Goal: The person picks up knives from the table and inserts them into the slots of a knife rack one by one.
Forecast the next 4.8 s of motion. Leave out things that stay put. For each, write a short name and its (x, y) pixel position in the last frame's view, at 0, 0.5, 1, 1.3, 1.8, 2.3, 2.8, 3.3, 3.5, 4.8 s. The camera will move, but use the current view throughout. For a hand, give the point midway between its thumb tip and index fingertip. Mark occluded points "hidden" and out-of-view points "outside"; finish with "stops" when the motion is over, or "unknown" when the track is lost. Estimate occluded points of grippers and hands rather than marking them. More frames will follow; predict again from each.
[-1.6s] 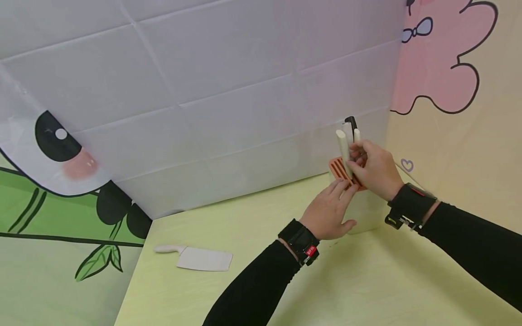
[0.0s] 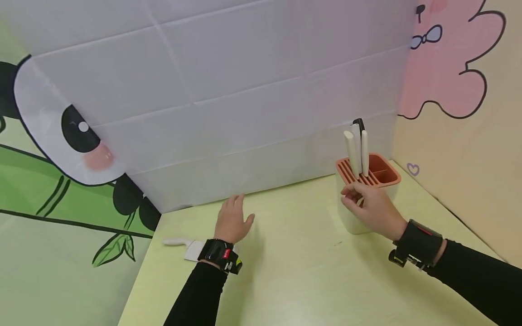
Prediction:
white cleaver knife: (195, 250) (195, 250) (212, 250) (212, 249) (218, 246) (236, 243) (257, 239) (279, 235) (289, 240) (282, 258)
left hand: (241, 204) (195, 229) (202, 233) (201, 239) (212, 239) (232, 233) (252, 232) (271, 240) (282, 245) (294, 265)
right hand: (335, 198) (336, 213) (340, 216) (341, 217) (341, 221) (335, 232) (334, 237) (335, 240) (336, 240) (311, 251)

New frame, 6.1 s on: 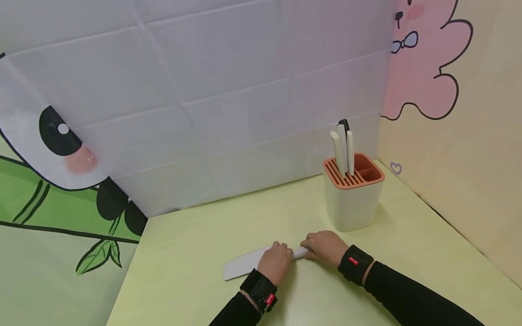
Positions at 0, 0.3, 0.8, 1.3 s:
white cleaver knife: (266, 258) (265, 258) (269, 253) (269, 227)
left hand: (279, 254) (280, 254) (278, 249) (275, 224)
right hand: (297, 252) (297, 251) (300, 237) (320, 206)

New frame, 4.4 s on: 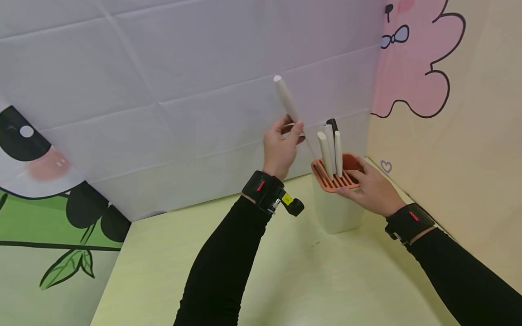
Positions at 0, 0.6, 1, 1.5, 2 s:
white cleaver knife: (300, 129) (313, 139) (318, 151) (318, 156) (318, 158)
left hand: (294, 120) (307, 131) (310, 144) (314, 157) (315, 164)

